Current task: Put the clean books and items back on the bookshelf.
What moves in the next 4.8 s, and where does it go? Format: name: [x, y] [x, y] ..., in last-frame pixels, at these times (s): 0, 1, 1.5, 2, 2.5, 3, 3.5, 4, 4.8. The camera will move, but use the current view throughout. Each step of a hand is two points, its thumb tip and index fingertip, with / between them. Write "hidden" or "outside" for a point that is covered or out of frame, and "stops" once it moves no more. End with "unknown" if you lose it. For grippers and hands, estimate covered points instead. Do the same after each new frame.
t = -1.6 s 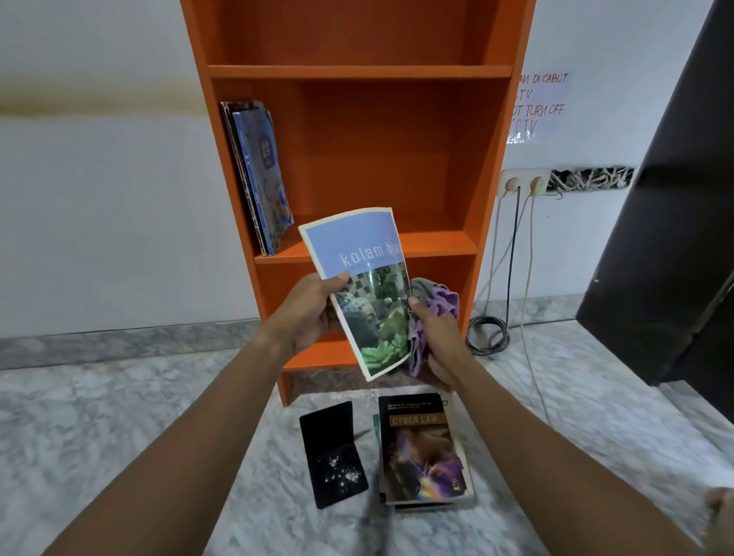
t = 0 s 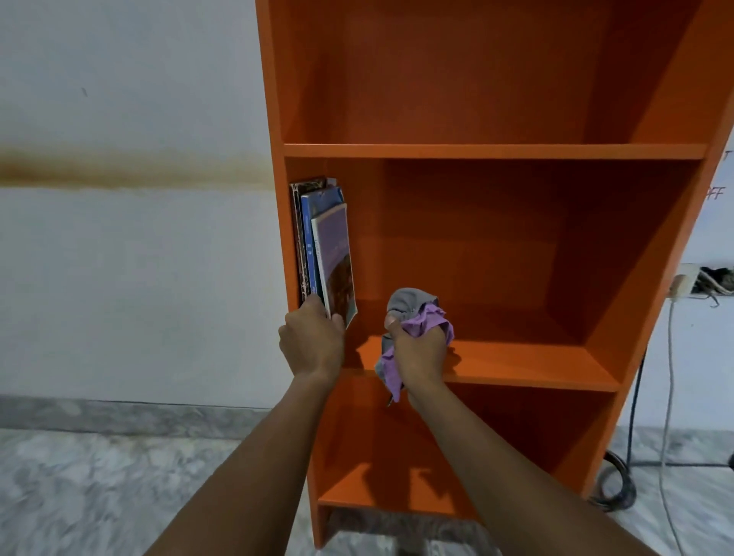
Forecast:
purple and grey cloth: [413, 321] outside outside [524, 531] [593, 538] outside outside [584, 500] outside
black 'Cyber Law' book: hidden outside outside outside outside [452, 529] [473, 530] outside [491, 459]
left hand: [339, 306]/[322, 302] outside outside outside outside outside/[445, 547] outside/[481, 498] outside [528, 487]/[460, 484]
right hand: [390, 319]/[400, 326] outside outside outside/[525, 549] outside/[574, 546] outside outside outside/[544, 513] outside

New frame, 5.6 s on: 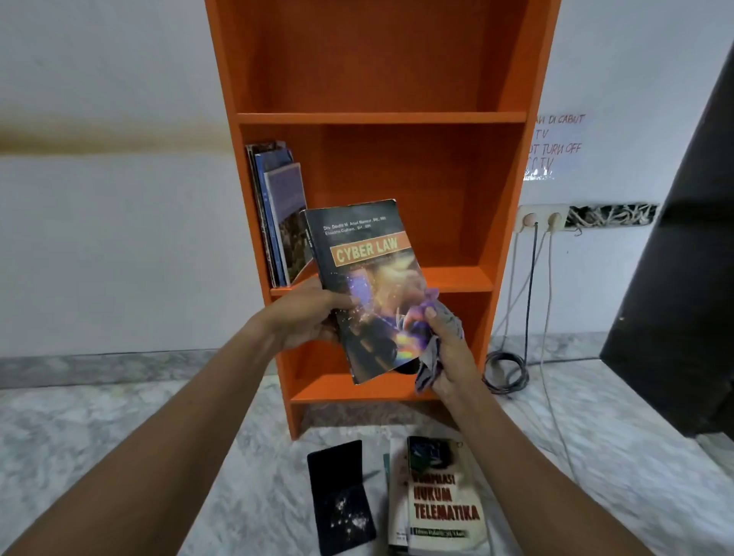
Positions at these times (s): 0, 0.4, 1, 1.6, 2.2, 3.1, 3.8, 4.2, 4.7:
purple and grey cloth: [437, 338] [414, 279] [362, 251] [361, 259] [464, 470] [415, 367] [377, 385] [446, 465] [399, 377]
black 'Cyber Law' book: [373, 287] [338, 237] [296, 207] [293, 211] [294, 220] stops
cream 'Kompilasi Hukum Telematika' book: [445, 495] [445, 495] [445, 495] [445, 495] [436, 482] [440, 462] [376, 365] [393, 372] [346, 378]
left hand: [362, 303]/[367, 289] [326, 257]/[312, 232] [293, 235]/[275, 214] [293, 241]/[268, 224] [426, 516]/[411, 517] [420, 480]/[422, 433] [376, 413]/[371, 365] [371, 406]/[372, 369] [383, 354]/[387, 361]
right hand: [419, 305]/[411, 307] [390, 272]/[402, 267] [345, 249]/[352, 248] [342, 261]/[348, 257] [460, 463]/[457, 454] [418, 400]/[409, 374] [388, 414]/[375, 384] [457, 371]/[414, 383] [379, 441]/[374, 400]

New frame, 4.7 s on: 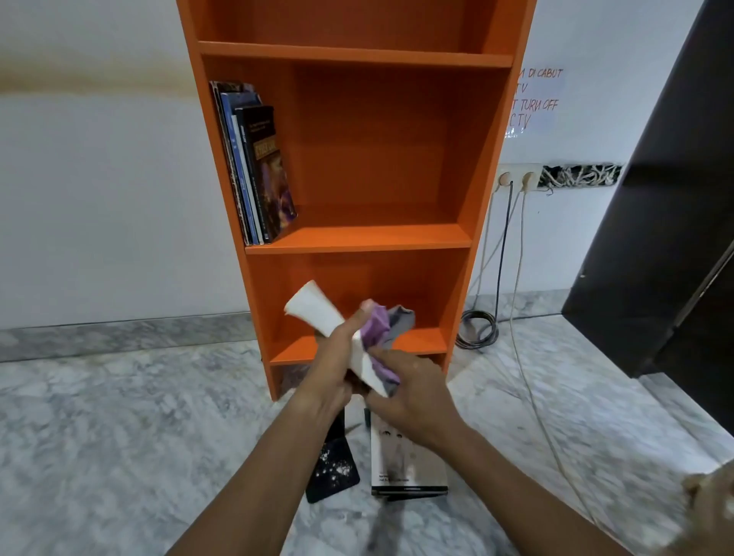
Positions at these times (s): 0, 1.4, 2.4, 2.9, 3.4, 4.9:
purple and grey cloth: [387, 329] [407, 282] [327, 200] [333, 222] [380, 273] [400, 325]
cream 'Kompilasi Hukum Telematika' book: [335, 330] [334, 263] [278, 177] stops
white 'Allah' book: [407, 459] [407, 459] [407, 459] [407, 459] [407, 459] [436, 399]
left hand: [370, 306]/[373, 316] [390, 261]/[364, 281] [280, 176]/[275, 173] [278, 178]/[249, 181] [322, 268]/[315, 264] [397, 428]/[400, 396]
right hand: [369, 389]/[362, 353] [374, 320]/[378, 312] [320, 204]/[320, 201] [326, 221]/[325, 215] [372, 265]/[384, 277] [398, 355]/[395, 340]

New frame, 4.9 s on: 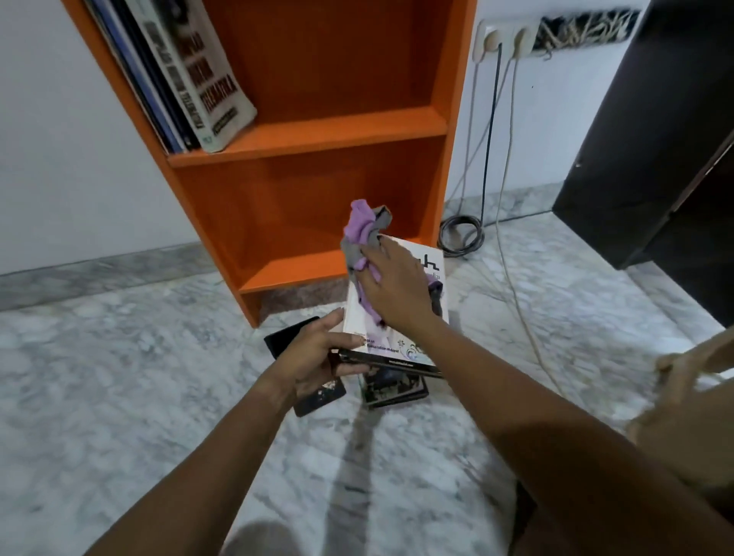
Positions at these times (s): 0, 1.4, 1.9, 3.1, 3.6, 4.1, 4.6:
purple and grey cloth: [364, 235] [397, 268] [352, 271] [377, 268] [344, 170] [268, 115] [269, 105]
white 'Allah' book: [396, 312] [335, 257] [269, 224] [270, 257] [226, 32] outside outside
left hand: [364, 344]/[368, 311] [315, 311]/[312, 277] [310, 222]/[274, 224] [215, 214]/[258, 209] [321, 79]/[305, 124] [210, 51]/[203, 61] [209, 58]/[202, 68]
right hand: [363, 268]/[361, 253] [374, 266]/[371, 284] [339, 296]/[352, 299] [343, 286]/[341, 287] [339, 190]/[332, 186] [285, 137]/[269, 128] [289, 105]/[277, 95]

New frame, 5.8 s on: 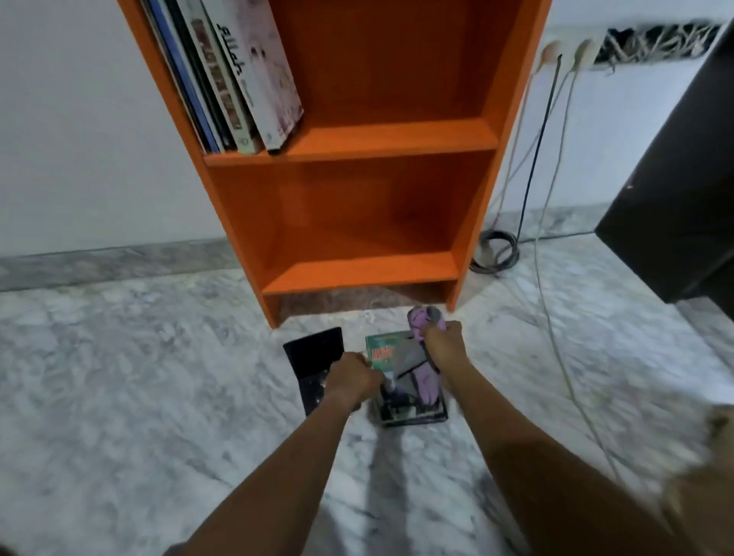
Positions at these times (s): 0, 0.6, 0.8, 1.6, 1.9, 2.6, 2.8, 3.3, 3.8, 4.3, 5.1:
purple and grey cloth: [420, 350] [435, 404] [438, 401] [426, 313] [337, 347] [470, 303] [428, 409] [355, 314] [365, 250] [420, 354] [343, 116]
green 'Arbitrase Online' book: [399, 376] [413, 358] [417, 356] outside [390, 456] [431, 395] [395, 334] [275, 303] [361, 427] [311, 336] outside
left hand: [379, 377]/[373, 379] [400, 407]/[392, 419] [395, 404]/[392, 397] [387, 432]/[402, 381] [358, 393]/[371, 391] [389, 381]/[385, 324] [355, 345]/[358, 304] [339, 266]/[341, 276] [332, 311]/[368, 305] [280, 274]/[308, 288] [306, 71]/[300, 106]
right hand: [422, 331]/[431, 332] [437, 393]/[438, 382] [443, 393]/[437, 383] [428, 312]/[411, 295] [338, 373]/[317, 353] [460, 304]/[447, 292] [412, 312]/[403, 315] [353, 358]/[336, 311] [373, 258]/[356, 251] [378, 332]/[368, 311] [330, 141]/[332, 96]

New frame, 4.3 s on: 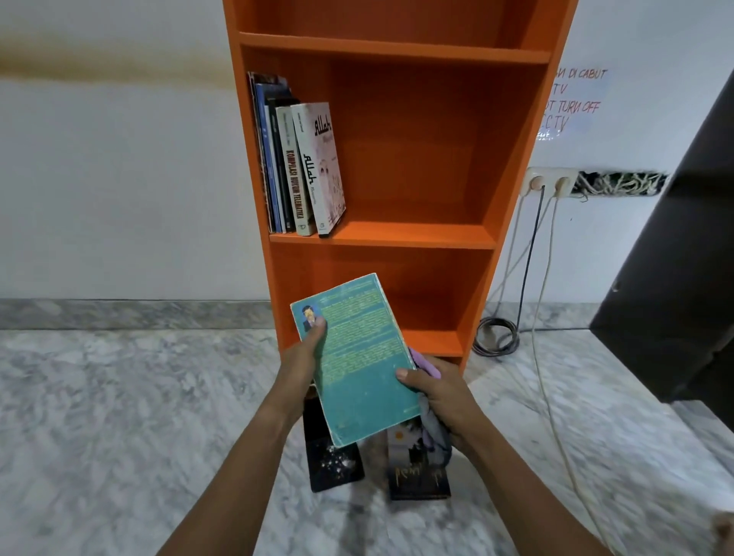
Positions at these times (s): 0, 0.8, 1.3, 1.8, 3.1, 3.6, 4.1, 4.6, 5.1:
purple and grey cloth: [430, 395] [386, 211] [371, 217] [385, 243] [452, 474] [432, 358] [362, 363] [482, 387] [435, 433]
green 'Arbitrase Online' book: [356, 358] [356, 156] [339, 166] [338, 172] hidden [338, 177] stops
blue 'Pemimpi' book: [415, 464] [415, 464] [415, 464] [415, 464] [436, 426] [461, 414] [477, 399] [482, 428] [452, 366]
left hand: [325, 317]/[343, 332] [366, 183]/[359, 203] [332, 172]/[335, 185] [334, 184]/[323, 190] [430, 473]/[411, 472] [412, 433]/[427, 414] [393, 422]/[408, 416] [397, 412]/[413, 390] [372, 366]/[374, 346]
right hand: [397, 373]/[389, 356] [375, 226]/[380, 198] [360, 212]/[363, 216] [376, 240]/[377, 232] [445, 452]/[451, 447] [423, 380]/[421, 359] [381, 389]/[370, 364] [486, 372]/[478, 375] [423, 363]/[409, 366]

